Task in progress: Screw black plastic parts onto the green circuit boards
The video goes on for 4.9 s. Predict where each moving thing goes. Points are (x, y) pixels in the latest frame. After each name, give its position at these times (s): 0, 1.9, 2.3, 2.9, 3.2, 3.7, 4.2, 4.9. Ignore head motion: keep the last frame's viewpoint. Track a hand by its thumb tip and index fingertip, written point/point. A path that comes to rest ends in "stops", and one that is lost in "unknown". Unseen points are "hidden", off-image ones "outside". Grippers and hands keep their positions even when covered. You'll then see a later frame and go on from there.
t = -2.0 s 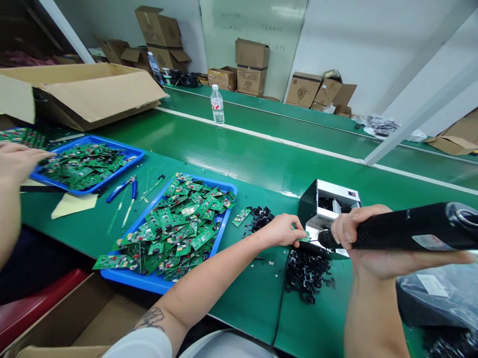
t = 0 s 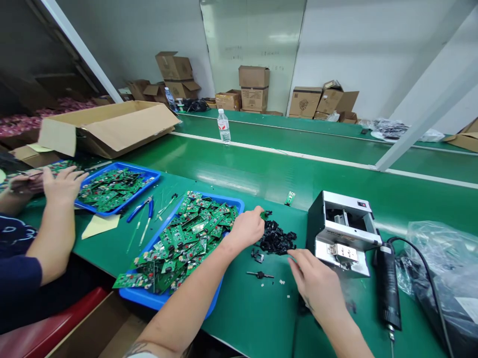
small black plastic part: hidden hidden hidden (289, 232) (291, 237) (286, 247) (284, 247) (287, 254)
right hand: (295, 261)/(290, 254) (283, 247)/(277, 245) (282, 252)/(275, 246) (297, 249)/(290, 244) (301, 249)/(294, 244) (290, 250)/(284, 240) (289, 249)/(287, 248) (296, 259)/(290, 254)

